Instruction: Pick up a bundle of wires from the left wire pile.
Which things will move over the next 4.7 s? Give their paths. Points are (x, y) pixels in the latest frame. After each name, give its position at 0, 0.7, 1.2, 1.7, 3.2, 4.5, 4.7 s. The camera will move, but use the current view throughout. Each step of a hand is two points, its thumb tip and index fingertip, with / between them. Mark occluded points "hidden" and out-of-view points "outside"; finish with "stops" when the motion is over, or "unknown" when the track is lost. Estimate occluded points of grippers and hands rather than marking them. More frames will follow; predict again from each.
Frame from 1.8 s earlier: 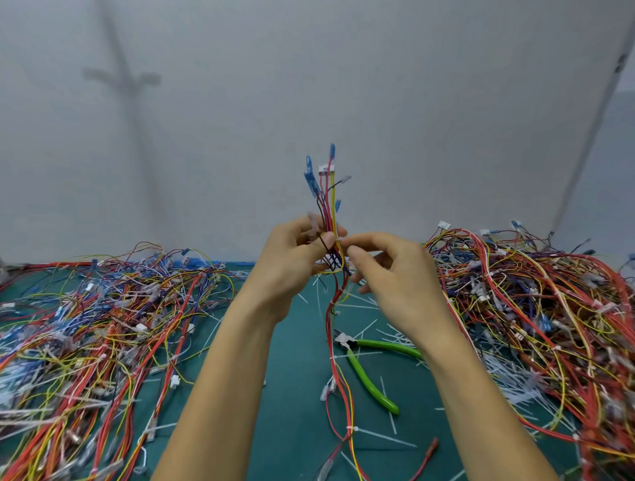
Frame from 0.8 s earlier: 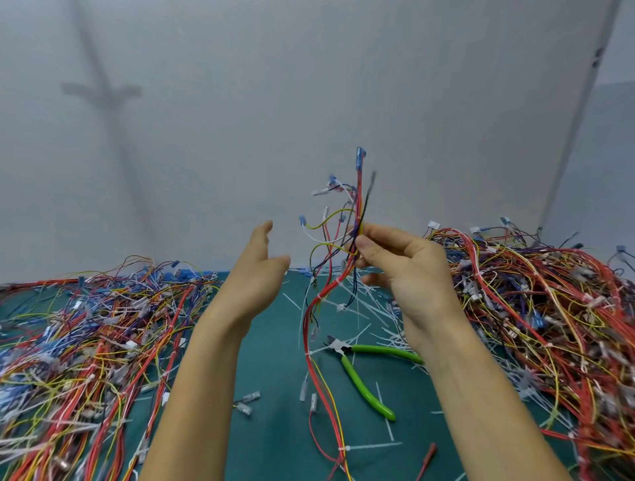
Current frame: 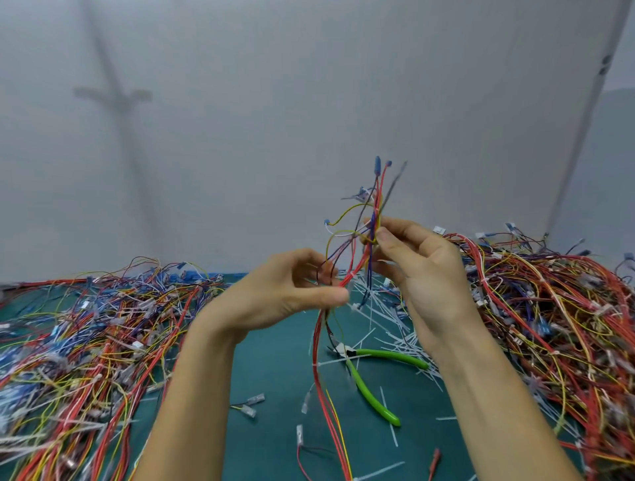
multicolored wire harness: (345, 283) (274, 281) (308, 248) (290, 231) (351, 290) (279, 306) (295, 299)
left hand: (348, 291)/(339, 275) (263, 225)/(262, 220) (269, 228)/(276, 227) (238, 232)/(241, 233) (345, 283)/(347, 263) (271, 204)/(283, 198) (286, 207)/(292, 197)
right hand: (377, 233)/(367, 222) (300, 330)/(302, 311) (322, 273)/(315, 266) (326, 282)/(316, 268) (346, 242)/(355, 244) (367, 350)/(368, 339) (369, 329)/(366, 322)

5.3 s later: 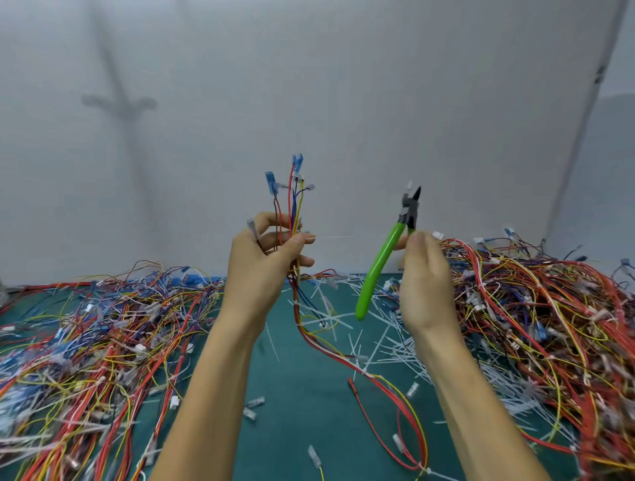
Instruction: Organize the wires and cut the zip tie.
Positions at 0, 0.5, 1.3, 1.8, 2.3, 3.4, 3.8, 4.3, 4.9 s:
multicolored wire harness: (298, 315) (330, 304) (338, 293) (342, 298) (339, 299) (326, 303) (326, 303) (338, 304) (333, 302)
green-handled wire cutters: (397, 243) (357, 272) (351, 278) (353, 275) (353, 276) (372, 260) (393, 257) (392, 247) (376, 245)
left hand: (301, 235)/(296, 226) (313, 240)/(305, 231) (320, 238)/(323, 225) (326, 236)/(329, 222) (322, 237)/(325, 227) (332, 256)/(338, 221) (311, 250)/(324, 214) (336, 253)/(317, 237) (320, 248)/(299, 242)
right hand: (414, 224)/(390, 247) (348, 253)/(333, 270) (346, 264)/(339, 300) (348, 260)/(342, 297) (348, 261)/(349, 305) (336, 263)/(338, 260) (355, 268)/(360, 264) (345, 258)/(359, 252) (352, 229)/(353, 258)

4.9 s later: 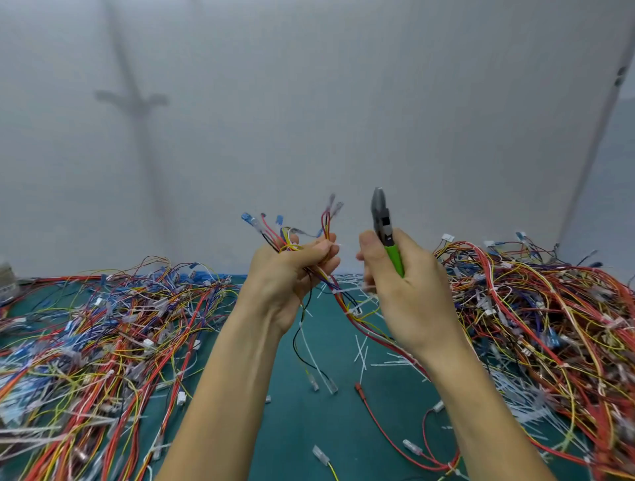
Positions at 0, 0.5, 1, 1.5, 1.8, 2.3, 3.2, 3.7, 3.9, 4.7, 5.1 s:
multicolored wire harness: (342, 303) (348, 288) (350, 287) (348, 289) (344, 296) (340, 296) (333, 295) (337, 290) (339, 290) (338, 288) (363, 270)
green-handled wire cutters: (389, 246) (358, 272) (359, 271) (363, 271) (379, 267) (388, 264) (376, 301) (360, 289) (360, 286) (381, 271) (396, 266)
left hand: (330, 248)/(310, 241) (330, 242)/(311, 235) (338, 244)/(309, 246) (336, 243)/(309, 244) (324, 244)/(317, 225) (331, 233)/(329, 223) (317, 255)/(305, 232) (328, 256)/(311, 219) (330, 253)/(311, 214) (326, 255)/(311, 232) (308, 254)/(318, 250)
right hand: (366, 229)/(364, 258) (357, 254)/(353, 295) (359, 249)/(355, 292) (363, 242)/(354, 295) (339, 276)/(346, 283) (350, 254)/(344, 257) (353, 279)/(347, 305) (353, 263)/(357, 305) (354, 261)/(358, 303) (337, 259)/(352, 284) (355, 269)/(363, 273)

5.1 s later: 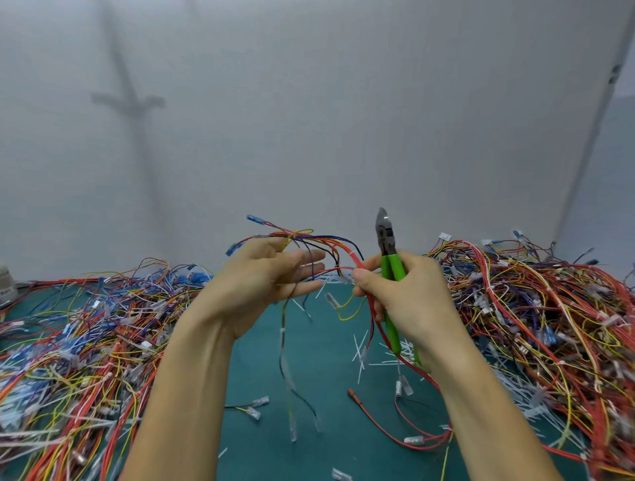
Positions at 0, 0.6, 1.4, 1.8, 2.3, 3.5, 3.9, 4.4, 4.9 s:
multicolored wire harness: (359, 270) (384, 258) (380, 248) (356, 265) (348, 267) (332, 284) (332, 285) (339, 282) (342, 276)
green-handled wire cutters: (392, 266) (421, 254) (417, 255) (395, 257) (381, 260) (362, 278) (360, 279) (379, 260) (388, 264)
left hand: (304, 255)/(314, 250) (303, 290)/(312, 309) (302, 247)/(322, 244) (348, 251)/(353, 246) (342, 249)/(350, 244) (334, 247)/(340, 238) (331, 252)/(340, 246) (330, 240)/(339, 252) (321, 274)/(318, 258)
right hand: (352, 269)/(359, 273) (383, 247)/(384, 252) (378, 245)/(381, 248) (351, 258)/(355, 258) (344, 269)/(349, 261) (360, 252)/(362, 301) (356, 252)/(362, 307) (368, 230)/(358, 279) (340, 261)/(349, 266)

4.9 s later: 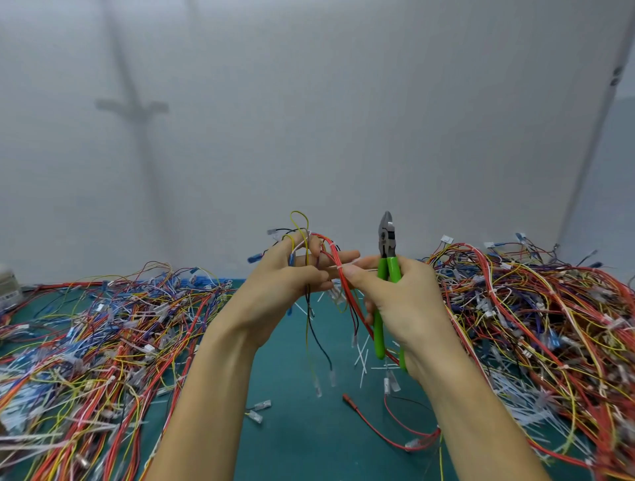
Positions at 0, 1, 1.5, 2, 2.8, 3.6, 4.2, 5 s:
multicolored wire harness: (343, 280) (354, 272) (354, 275) (340, 275) (341, 275) (328, 280) (328, 284) (333, 286)
green-handled wire cutters: (389, 268) (412, 265) (409, 263) (391, 256) (358, 281) (378, 281) (370, 291) (376, 280)
left hand: (323, 278)/(320, 262) (281, 220)/(308, 237) (337, 240)/(348, 265) (328, 246)/(337, 253) (329, 245)/(334, 249) (312, 245)/(323, 255) (322, 245)/(324, 224) (335, 253)/(339, 235)
right hand: (342, 264)/(351, 269) (372, 257)/(377, 255) (370, 253)/(380, 248) (370, 226)/(354, 254) (355, 254)/(354, 305) (335, 276)/(357, 298) (341, 304)/(340, 303) (349, 275)/(354, 292)

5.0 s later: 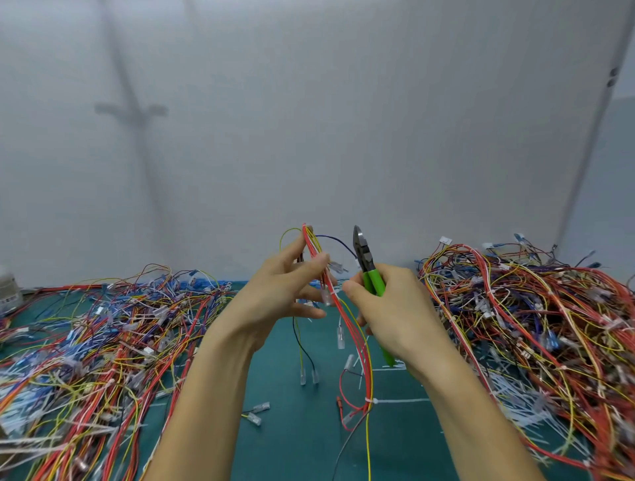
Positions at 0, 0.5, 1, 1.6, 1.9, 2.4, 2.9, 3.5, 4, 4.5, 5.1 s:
multicolored wire harness: (330, 288) (335, 286) (333, 283) (333, 282) (333, 284) (329, 275) (359, 293) (343, 281) (319, 264) (324, 261) (317, 263)
green-handled wire cutters: (373, 282) (394, 266) (358, 292) (355, 292) (355, 292) (372, 285) (388, 270) (412, 259) (365, 269) (352, 276) (357, 273)
left hand: (332, 255)/(336, 237) (340, 276)/(333, 239) (330, 271)/(322, 244) (337, 273)/(328, 245) (334, 273)/(325, 241) (309, 250)/(309, 233) (367, 317)/(360, 304) (350, 272)/(350, 273) (320, 242)/(327, 236) (327, 240)/(335, 224) (317, 238)/(324, 228)
right hand: (346, 277)/(351, 294) (361, 253)/(366, 247) (351, 267)/(368, 316) (341, 270)/(371, 313) (341, 269)/(366, 318) (335, 286)/(339, 304) (347, 264)/(358, 277) (378, 243)/(381, 262) (361, 246)/(356, 297) (353, 251)/(353, 303) (358, 246)/(353, 304)

